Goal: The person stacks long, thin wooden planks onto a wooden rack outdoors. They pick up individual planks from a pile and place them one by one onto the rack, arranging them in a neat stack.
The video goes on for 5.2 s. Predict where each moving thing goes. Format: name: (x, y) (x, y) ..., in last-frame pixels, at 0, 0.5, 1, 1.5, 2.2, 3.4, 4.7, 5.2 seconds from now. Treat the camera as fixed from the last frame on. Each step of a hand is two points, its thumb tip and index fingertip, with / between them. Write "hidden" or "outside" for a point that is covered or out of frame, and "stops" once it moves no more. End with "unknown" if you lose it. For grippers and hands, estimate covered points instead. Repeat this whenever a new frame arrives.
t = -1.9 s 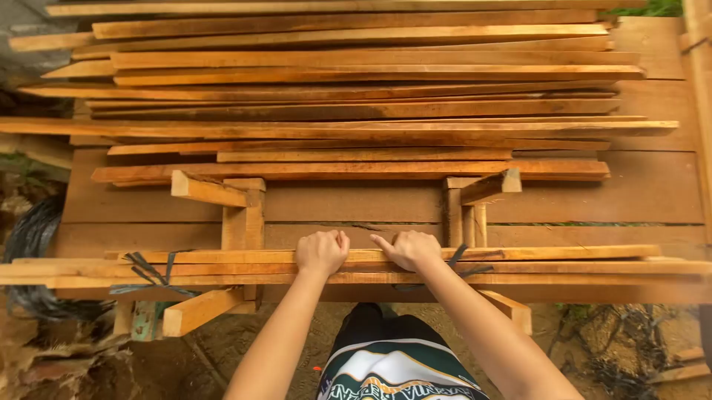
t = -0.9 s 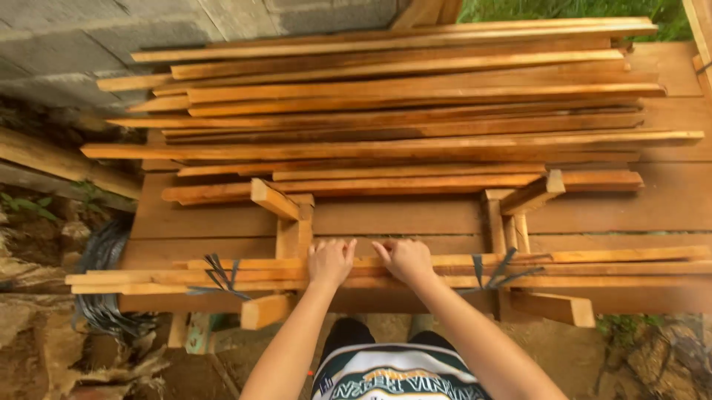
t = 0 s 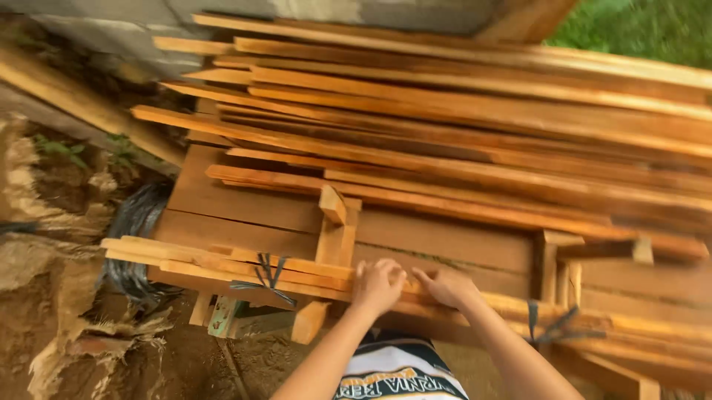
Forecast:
tied bundle of wooden planks: (417, 296) (380, 291) (360, 286) (381, 288) (427, 304) (431, 290) (447, 311) (440, 306)
left hand: (401, 274)/(399, 270) (236, 282)/(239, 287) (261, 276)/(280, 269) (254, 264)/(273, 273) (394, 318)/(382, 308) (388, 281)/(393, 288) (541, 313)/(511, 302) (513, 344)/(507, 289)
right hand: (412, 271)/(430, 285) (277, 261)/(291, 255) (266, 259)/(281, 269) (295, 246)/(300, 242) (443, 286)/(451, 277) (439, 277)/(468, 284) (574, 315)/(529, 325) (521, 345)/(509, 357)

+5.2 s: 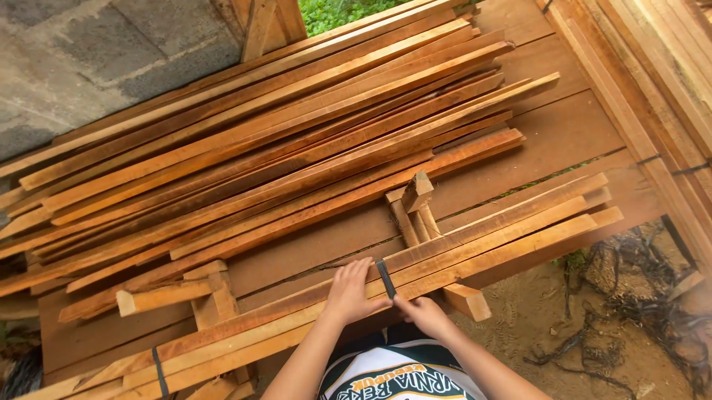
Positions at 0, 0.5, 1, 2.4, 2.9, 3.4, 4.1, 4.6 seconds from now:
tied bundle of wooden planks: (317, 309) (330, 312) (324, 317) (326, 320) (324, 321) (309, 338) (320, 322) (323, 321)
left hand: (391, 304)/(369, 258) (324, 345)/(309, 290) (326, 349)/(307, 291) (306, 349)/(320, 343) (319, 354)/(325, 342) (333, 330)/(330, 340) (322, 299)/(322, 305) (426, 262)/(417, 277)
right hand: (398, 301)/(403, 313) (366, 333)/(348, 276) (362, 337)/(345, 279) (321, 321)/(347, 294) (330, 339)/(336, 298) (329, 295)/(359, 301) (379, 313)/(380, 314) (419, 284)/(407, 291)

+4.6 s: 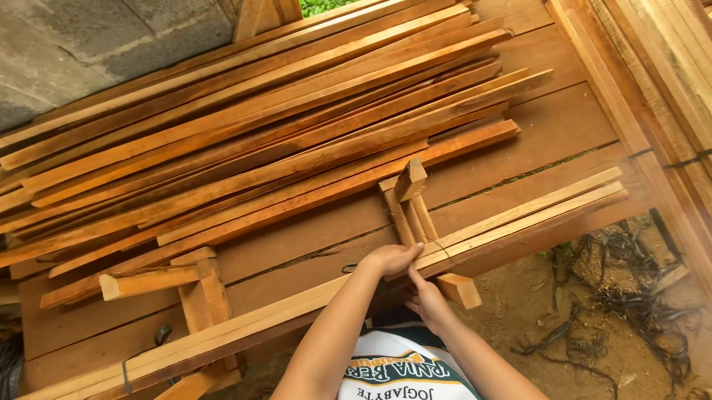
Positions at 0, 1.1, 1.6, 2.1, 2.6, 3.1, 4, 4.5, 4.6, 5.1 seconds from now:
tied bundle of wooden planks: (317, 306) (316, 301) (304, 311) (301, 315) (305, 315) (295, 315) (309, 310) (308, 307) (304, 304) (307, 301)
left hand: (420, 246)/(411, 262) (409, 257)/(398, 263) (317, 309)/(311, 294) (264, 398)/(275, 398) (130, 381)/(174, 351) (117, 368)/(167, 368) (240, 332)/(271, 329) (240, 325)/(269, 316) (236, 324)/(266, 316) (252, 330)/(272, 317)
right hand: (413, 268)/(400, 276) (409, 276)/(397, 293) (310, 289)/(317, 278) (232, 321)/(251, 312) (159, 372)/(202, 342) (160, 366)/(181, 341) (281, 297)/(311, 288) (281, 292)/(311, 295) (274, 290)/(309, 289) (270, 297)/(310, 283)

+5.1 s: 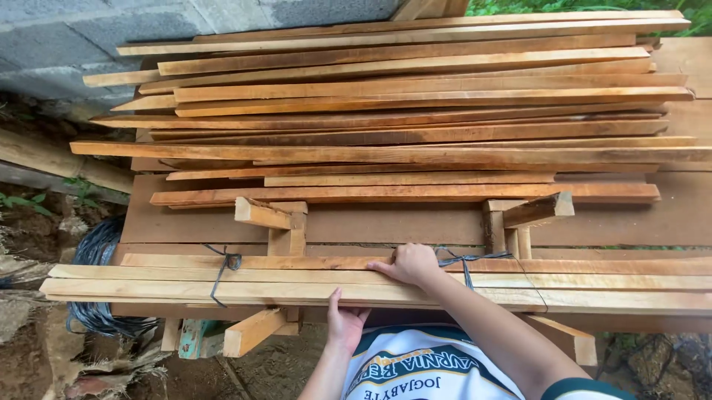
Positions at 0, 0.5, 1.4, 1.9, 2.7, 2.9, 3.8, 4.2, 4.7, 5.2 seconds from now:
tied bundle of wooden planks: (395, 283) (392, 286) (391, 290) (395, 289) (402, 290) (402, 293) (402, 294) (407, 278) (476, 279) outside
left hand: (336, 291)/(351, 286) (333, 287)/(351, 281) (326, 269)/(338, 284) (321, 272)/(336, 287) (297, 294)/(313, 288) (300, 293)/(302, 296) (303, 298)/(318, 285) (300, 285)/(318, 265) (334, 269)/(354, 241) (627, 238)/(601, 221)
right hand: (367, 266)/(401, 268) (372, 269)/(409, 270) (366, 272)/(404, 266) (371, 277)/(401, 271) (431, 294)/(447, 259) (437, 319)/(464, 255) (450, 313)/(448, 263) (462, 308)/(465, 243) (558, 337)/(602, 257) outside

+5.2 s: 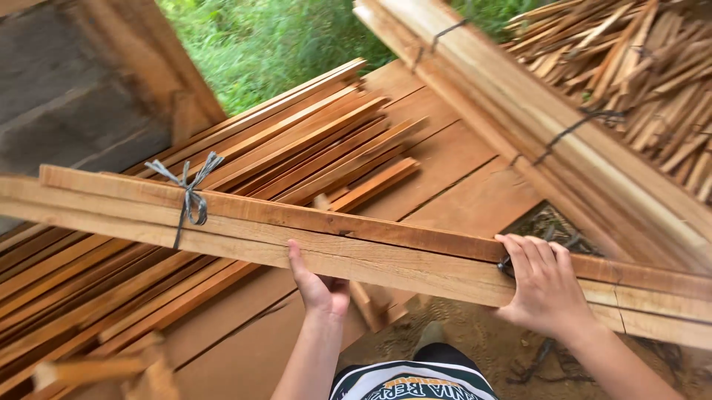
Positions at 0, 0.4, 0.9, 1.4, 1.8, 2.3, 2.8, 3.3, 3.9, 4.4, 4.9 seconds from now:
tied bundle of wooden planks: (406, 258) (452, 253) (441, 228) (432, 220) (429, 213) (435, 212) (434, 208) (427, 209) (427, 198) (427, 188) (423, 183)
left hand: (290, 246)/(314, 234) (430, 172)/(437, 185) (450, 117)/(449, 140) (443, 112)/(438, 133) (445, 108)/(439, 129) (450, 140)/(433, 150) (447, 153)/(436, 157) (443, 144)/(435, 156) (444, 148)/(442, 154) (477, 200)/(487, 177) (500, 229)/(502, 206)
right hand: (493, 307)/(504, 233) (553, 308)/(591, 240) (516, 263)/(566, 224) (475, 238)/(522, 217) (473, 229)/(514, 213) (477, 227)/(515, 209) (475, 219)/(514, 201) (501, 233)/(486, 238) (561, 262)/(531, 263) (509, 243)/(504, 250) (519, 244)/(534, 239)

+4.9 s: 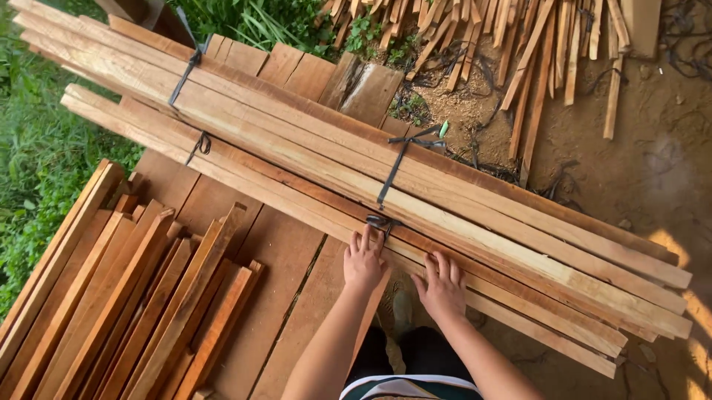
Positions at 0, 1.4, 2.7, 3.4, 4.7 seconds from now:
tied bundle of wooden planks: (317, 203) (339, 113) stops
long reddish wooden plank: (180, 394) (180, 394) (180, 394) (180, 394) outside
left hand: (389, 266)/(381, 235) outside outside outside outside
right hand: (412, 277)/(426, 258) outside outside outside outside

